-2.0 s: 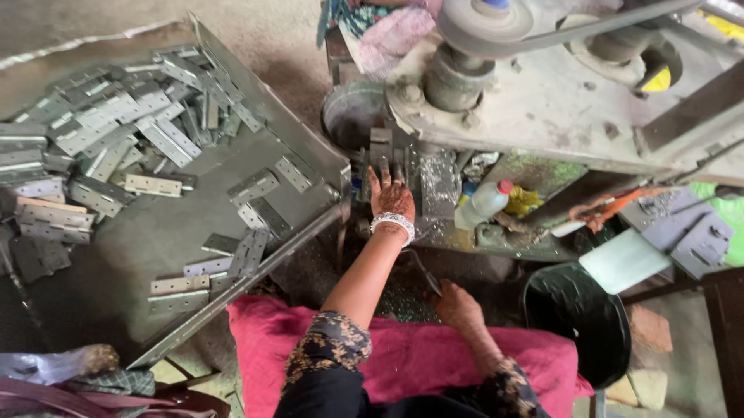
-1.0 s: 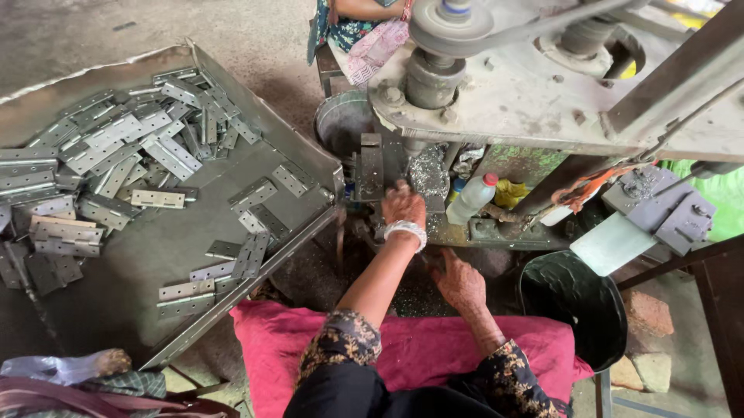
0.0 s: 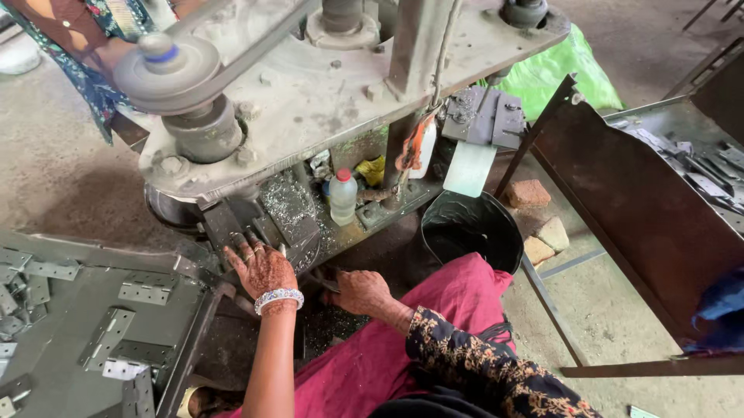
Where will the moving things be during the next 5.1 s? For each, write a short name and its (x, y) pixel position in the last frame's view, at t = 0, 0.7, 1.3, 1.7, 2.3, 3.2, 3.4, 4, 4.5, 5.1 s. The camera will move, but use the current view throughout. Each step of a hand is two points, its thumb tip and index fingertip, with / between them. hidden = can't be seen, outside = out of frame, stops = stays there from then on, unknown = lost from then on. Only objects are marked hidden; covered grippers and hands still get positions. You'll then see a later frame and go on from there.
bent metal lever handle: (327, 282) (343, 290) (340, 274) (341, 274) (336, 270) (333, 279) (332, 274) (349, 292) (346, 290) (322, 284)
steel hinge: (246, 242) (247, 234) (241, 214) (235, 209) (237, 208) (237, 208) (237, 208) hidden hidden hidden
steel hinge: (138, 396) (138, 396) (138, 396) (138, 396) (133, 402) (264, 246) (252, 236) (248, 221) (234, 221) (235, 230)
left hand: (279, 249)/(262, 246) (286, 243)/(270, 237) (271, 229)/(260, 218) (272, 225)/(261, 215) (212, 357)/(186, 354) (291, 253)/(281, 248) (288, 240)/(270, 238) (279, 235)/(269, 229) (273, 236)/(261, 222) (268, 238)/(259, 227)
right hand: (333, 301)/(352, 293) (353, 297)/(361, 290) (349, 292)/(367, 284) (354, 293)/(369, 286) (348, 279)/(353, 257) (337, 288)/(347, 269) (338, 294)/(354, 279) (351, 298)/(364, 286) (349, 302)/(364, 290) (329, 300)/(336, 272)

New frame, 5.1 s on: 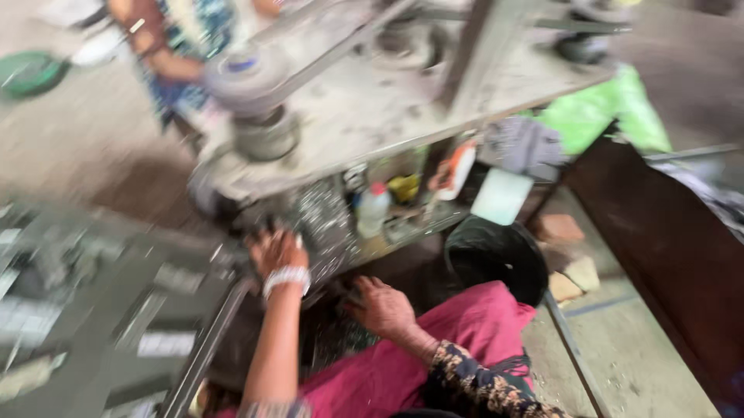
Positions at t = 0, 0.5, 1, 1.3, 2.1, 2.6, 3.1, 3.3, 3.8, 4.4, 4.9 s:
bent metal lever handle: (344, 293) (342, 280) (351, 288) (366, 303) (367, 305) (366, 302) (370, 300) (370, 288) (354, 275) (357, 285) (356, 291)
steel hinge: (270, 230) (284, 220) (280, 236) (280, 233) (281, 226) (273, 216) (275, 207) stops
steel hinge: outside outside outside outside outside outside outside outside outside (277, 264) (284, 238)
left hand: (298, 241)/(289, 230) (301, 242)/(296, 238) (316, 248)/(292, 237) (313, 241)/(292, 232) (310, 249)/(302, 235) (302, 240)/(291, 222) (305, 227)/(292, 214) (310, 254)/(300, 235) outside (281, 262)/(270, 247) (308, 254)/(304, 252)
right hand: (349, 310)/(359, 282) (347, 294)/(354, 271) (357, 303)/(369, 283) (366, 311)/(379, 301) (370, 311)/(383, 300) (370, 310)/(383, 299) (375, 317)/(387, 306) (379, 305)/(382, 283) (364, 280)/(370, 265) (365, 294)/(372, 275) (356, 305)/(366, 284)

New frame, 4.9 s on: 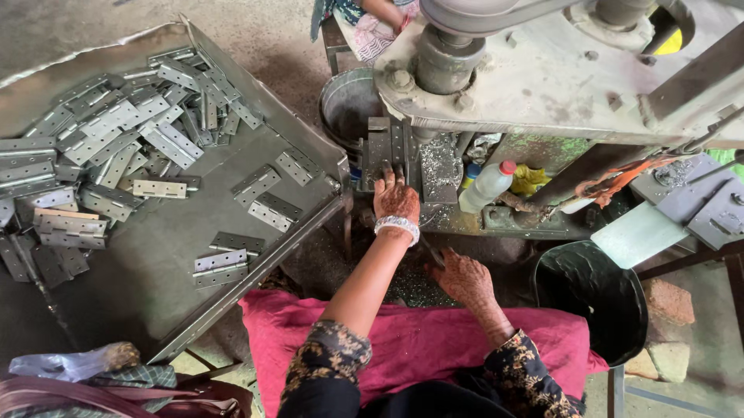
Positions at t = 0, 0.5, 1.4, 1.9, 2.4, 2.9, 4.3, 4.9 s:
bent metal lever handle: (434, 254) (433, 266) (437, 255) (433, 260) (435, 242) (440, 241) (437, 250) (437, 272)
steel hinge: (398, 175) (392, 177) (397, 159) (394, 147) (399, 163) (405, 166) (397, 149) (400, 143)
left hand: (406, 199)/(401, 196) (412, 199)/(404, 189) (407, 189)/(403, 174) (404, 176)/(400, 160) (420, 200)/(406, 168) (426, 175)/(414, 180) (406, 182)/(404, 171) (409, 178)/(407, 165)
right hand: (428, 267)/(445, 252) (433, 283)/(452, 282) (436, 278)/(455, 271) (436, 280)/(454, 274) (438, 255)/(453, 235) (445, 252)/(456, 237) (441, 272)/(456, 269) (441, 282)/(455, 279)

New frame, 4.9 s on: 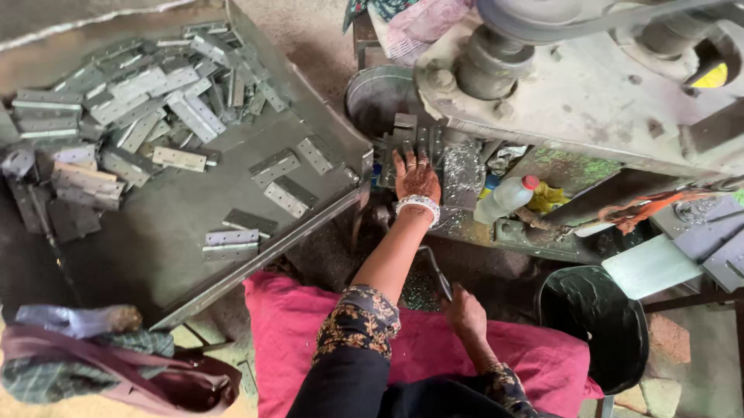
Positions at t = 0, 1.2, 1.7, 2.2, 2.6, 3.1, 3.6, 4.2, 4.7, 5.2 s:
bent metal lever handle: (441, 278) (444, 251) (440, 258) (439, 268) (440, 257) (439, 272) (438, 279) (448, 247) (443, 247) (445, 277)
steel hinge: (230, 245) (368, 195) (421, 183) (418, 168) (417, 157) (419, 150) (419, 145) (431, 169) (417, 177) (418, 171)
left hand: (427, 180)/(426, 167) (361, 194)/(354, 176) (426, 214)/(419, 204) (424, 198)/(418, 181) (428, 191)/(422, 181) (422, 187)/(418, 178) (427, 173)/(424, 160) (436, 189)/(438, 178) (421, 214)/(415, 207) (430, 196)/(423, 177)
right hand: (444, 288)/(458, 286) (446, 256)/(465, 235) (435, 267)/(454, 250) (435, 284)/(453, 279) (439, 280)/(458, 275) (439, 282)/(458, 268) (440, 294)/(456, 288) (457, 234)/(478, 218) (445, 254)/(465, 230) (450, 294)/(461, 285)

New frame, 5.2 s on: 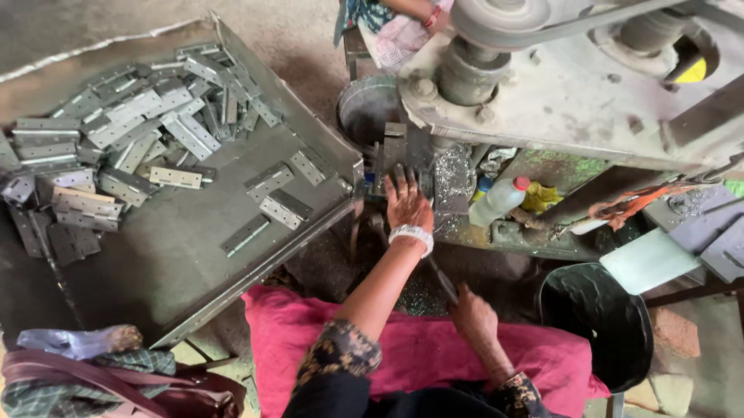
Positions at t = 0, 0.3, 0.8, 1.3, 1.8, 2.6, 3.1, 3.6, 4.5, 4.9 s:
bent metal lever handle: (445, 282) (439, 283) (443, 270) (438, 283) (440, 278) (440, 281) (441, 254) (444, 258) (438, 280) (439, 281)
steel hinge: (410, 178) (408, 178) (411, 188) (412, 182) (410, 172) (412, 150) (412, 153) (412, 153) (412, 153) hidden
steel hinge: (285, 208) (285, 208) (285, 208) (285, 208) (285, 208) (285, 208) (280, 210) (310, 204) (409, 178) (409, 169)
left hand: (425, 202)/(417, 183) (427, 197)/(416, 181) (428, 209)/(414, 187) (421, 211)/(414, 205) (424, 201)/(419, 189) (423, 183)/(417, 169) (298, 202)/(273, 187) (314, 201)/(310, 189) (426, 201)/(415, 183) (416, 198)/(414, 178)
right hand: (451, 298)/(461, 289) (442, 296)/(456, 290) (442, 281)/(457, 278) (439, 292)/(454, 291) (439, 290)/(455, 290) (443, 294)/(457, 295) (452, 254)/(463, 252) (451, 259)/(460, 257) (440, 287)/(457, 286) (441, 289)/(456, 286)

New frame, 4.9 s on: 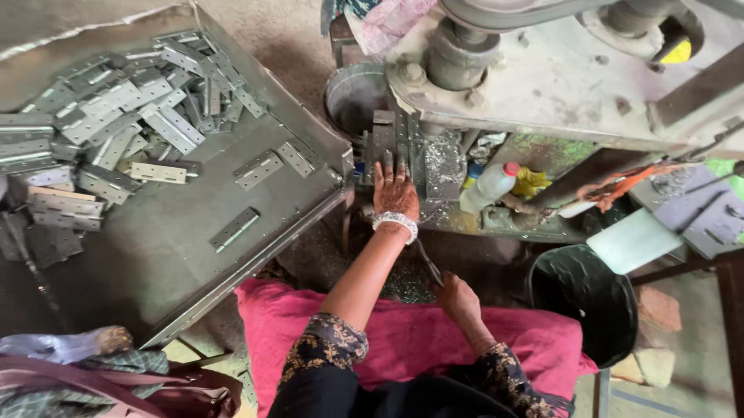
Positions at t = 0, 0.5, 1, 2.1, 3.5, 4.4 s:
bent metal lever handle: (431, 268) (433, 260) (429, 245) (434, 272) (437, 266) (437, 247)
steel hinge: (399, 157) (398, 144) (398, 153) (400, 167) (409, 141) (409, 141)
left hand: (406, 186)/(404, 167) (408, 177)/(406, 160) (414, 190)/(402, 180) (413, 185)/(406, 167) (403, 188)/(401, 169) (303, 178)/(276, 170)
right hand: (433, 276)/(448, 273) (432, 278)/(449, 275) (437, 262)/(452, 249) (430, 273)/(445, 273) (433, 284)/(447, 278) (448, 243)/(457, 237)

